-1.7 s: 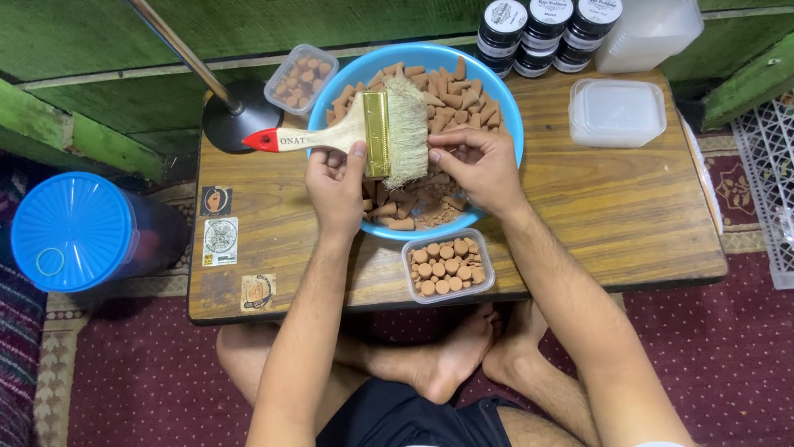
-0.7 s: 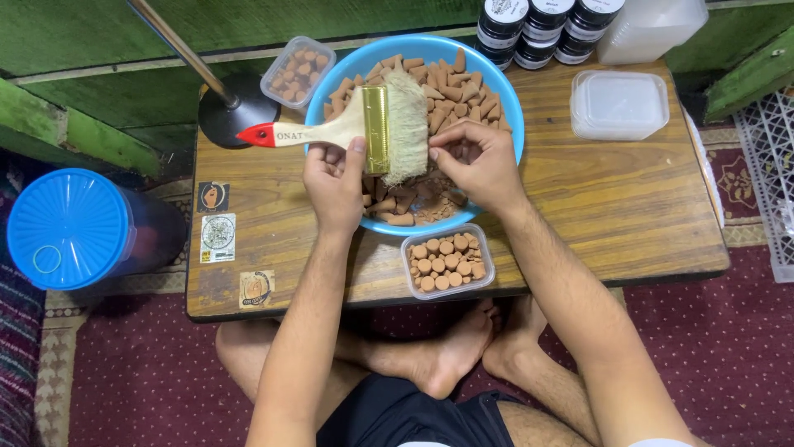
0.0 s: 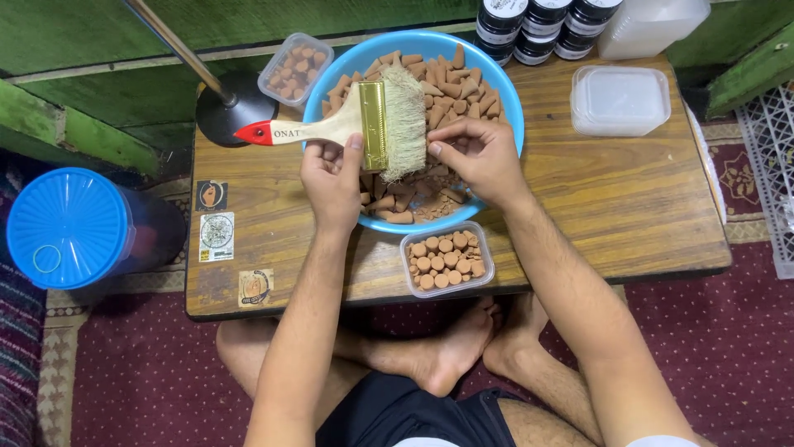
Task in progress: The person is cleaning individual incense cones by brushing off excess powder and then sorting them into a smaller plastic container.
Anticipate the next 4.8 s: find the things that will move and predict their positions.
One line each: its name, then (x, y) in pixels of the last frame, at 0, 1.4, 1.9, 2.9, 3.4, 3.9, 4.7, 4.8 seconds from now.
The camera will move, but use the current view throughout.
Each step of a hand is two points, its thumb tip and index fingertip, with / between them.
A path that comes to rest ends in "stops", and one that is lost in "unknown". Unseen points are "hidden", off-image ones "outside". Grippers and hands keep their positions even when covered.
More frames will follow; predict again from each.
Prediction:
wide paintbrush with red-tipped handle: (355, 127) (349, 142) (342, 140) (329, 136) (327, 137) (352, 144) stops
brown incense cone: (428, 143) (464, 249) hidden hidden hidden hidden hidden hidden
brown incense cone: hidden hidden hidden hidden (437, 180) (430, 143) (422, 139) (423, 138)
left hand: (356, 134)/(344, 138) (362, 151)/(344, 157) (353, 149)/(338, 155) (339, 144)/(324, 154) (337, 144)/(324, 155) (358, 151)/(348, 152) (349, 150)/(337, 148) (353, 152)/(340, 149)
right hand: (433, 148)/(433, 135) (479, 253)/(471, 249) (479, 224)/(476, 222) (432, 207)/(433, 201) (447, 190)/(439, 180) (429, 149)/(433, 126) (426, 146)/(422, 133) (428, 143)/(426, 130)

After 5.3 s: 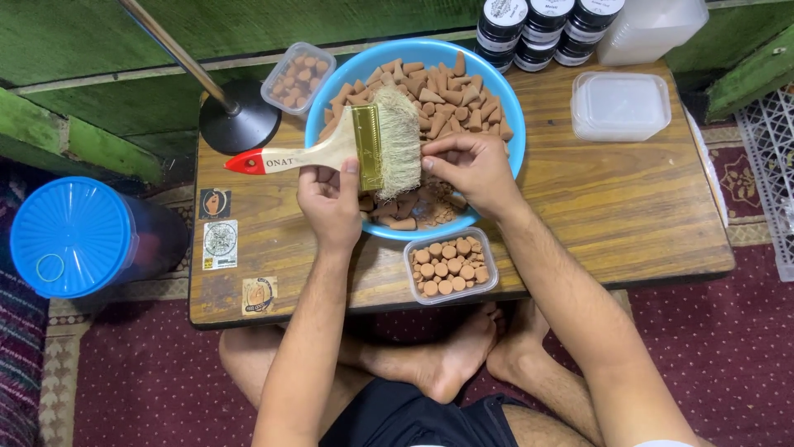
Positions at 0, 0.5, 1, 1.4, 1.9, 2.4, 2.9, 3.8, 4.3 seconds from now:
wide paintbrush with red-tipped handle: (347, 150) (350, 153) (355, 153) (345, 152) (336, 148) (342, 117) (340, 124) stops
brown incense cone: (423, 156) (426, 151) (429, 150) (419, 167) (416, 168) (416, 124) (415, 135) stops
left hand: (350, 160)/(337, 158) (352, 162)/(340, 160) (356, 157)/(344, 165) (347, 159)/(332, 156) (340, 158)/(323, 157) (346, 122)/(336, 124) (342, 125)/(332, 130) (349, 129)/(337, 130) (349, 128)/(335, 128)
right hand: (426, 162)/(425, 147) (432, 158)/(428, 145) (433, 155)/(432, 143) (425, 173)/(422, 159) (421, 175)/(419, 160) (423, 130)/(420, 118) (419, 140)/(418, 124) (422, 139)/(426, 121) (423, 143)/(426, 130)

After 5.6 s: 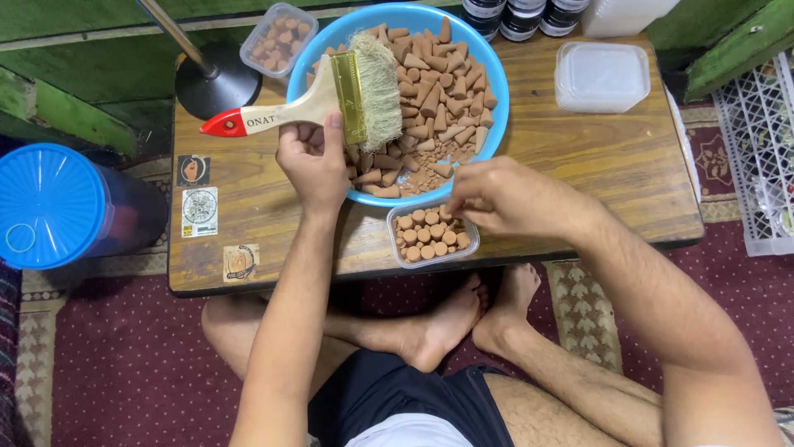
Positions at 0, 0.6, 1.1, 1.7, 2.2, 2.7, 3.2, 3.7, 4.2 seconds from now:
brown incense cone: (450, 212) (456, 227) hidden hidden hidden hidden hidden hidden hidden
brown incense cone: hidden hidden hidden hidden hidden hidden hidden (442, 141) (422, 136)
left hand: (331, 108)/(323, 128) (333, 112)/(324, 124) (336, 113)/(326, 122) (334, 112)/(326, 125) (326, 104)/(316, 116) (326, 104)/(316, 113) (325, 108)/(314, 115) (326, 110)/(315, 116) (344, 113)/(329, 128)
right hand: (470, 213)/(462, 215) (472, 234)/(472, 234) (473, 251)/(473, 251) (472, 211)/(465, 210) (458, 135)/(452, 128) (460, 140)/(458, 136) (449, 148)/(445, 142) (449, 149)/(451, 148) (433, 142)/(428, 130)

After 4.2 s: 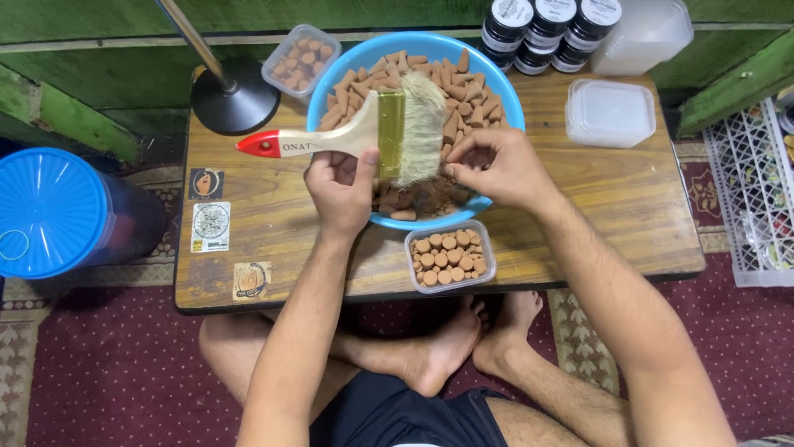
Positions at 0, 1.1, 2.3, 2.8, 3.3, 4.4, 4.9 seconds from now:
brown incense cone: (445, 165) (457, 206) hidden hidden hidden hidden hidden
right hand: (455, 171)/(451, 160) (466, 209)/(461, 204) (505, 158)/(499, 152) (481, 167)/(482, 159) (472, 180)/(469, 173) (475, 178)/(470, 172) (476, 171)/(476, 169)

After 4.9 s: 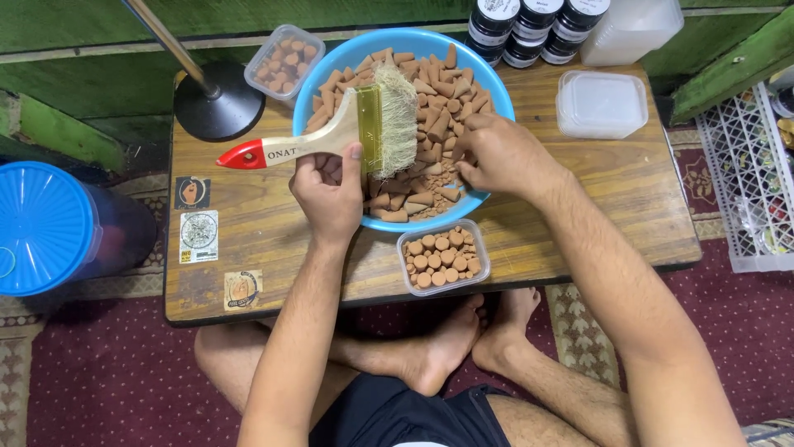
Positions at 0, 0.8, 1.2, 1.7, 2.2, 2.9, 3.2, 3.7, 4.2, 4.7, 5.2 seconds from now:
wide paintbrush with red-tipped handle: (346, 134) (358, 143) (357, 141) (348, 136) (347, 134) (369, 142) (370, 142) (368, 142) stops
brown incense cone: (457, 160) (435, 150) (431, 136) (425, 137) (423, 159) (470, 244) (461, 243) hidden hidden hidden hidden
left hand: (350, 142)/(339, 159) (362, 149)/(350, 162) (364, 147)/(351, 163) (350, 142)/(340, 153) (349, 142)/(337, 144) (373, 148)/(356, 166) stops
right hand: (466, 165)/(466, 164) (441, 157)/(432, 149) (434, 143)/(431, 132) (425, 148)/(428, 127) (427, 170)/(426, 153) (484, 248)/(479, 248) (478, 245)/(470, 246) (467, 245)/(467, 232) (471, 160)/(467, 156) (463, 171)/(459, 170) (457, 178)/(447, 178)

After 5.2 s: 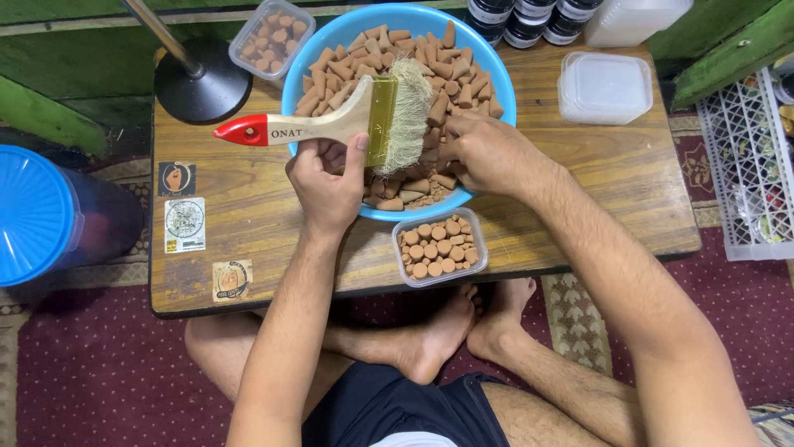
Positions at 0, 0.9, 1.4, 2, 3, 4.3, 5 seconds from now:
wide paintbrush with red-tipped handle: (359, 124) (353, 124) (350, 123) (352, 124) (356, 129) (353, 128) (340, 86)
brown incense cone: hidden (445, 156) (426, 140) (426, 143) hidden hidden hidden
brown incense cone: hidden hidden hidden hidden hidden (438, 153) (423, 107)
left hand: (368, 128)/(349, 146) (362, 128)/(347, 145) (351, 128)/(341, 144) (354, 126)/(342, 146) (363, 139)/(343, 144) (359, 135)/(343, 148) (343, 92)/(331, 88)
right hand: (457, 163)/(447, 163) (455, 160)/(451, 155) (432, 150)/(431, 130) (433, 153)/(433, 135) (466, 175)/(465, 173) (444, 161)/(447, 155) (423, 115)/(425, 98)

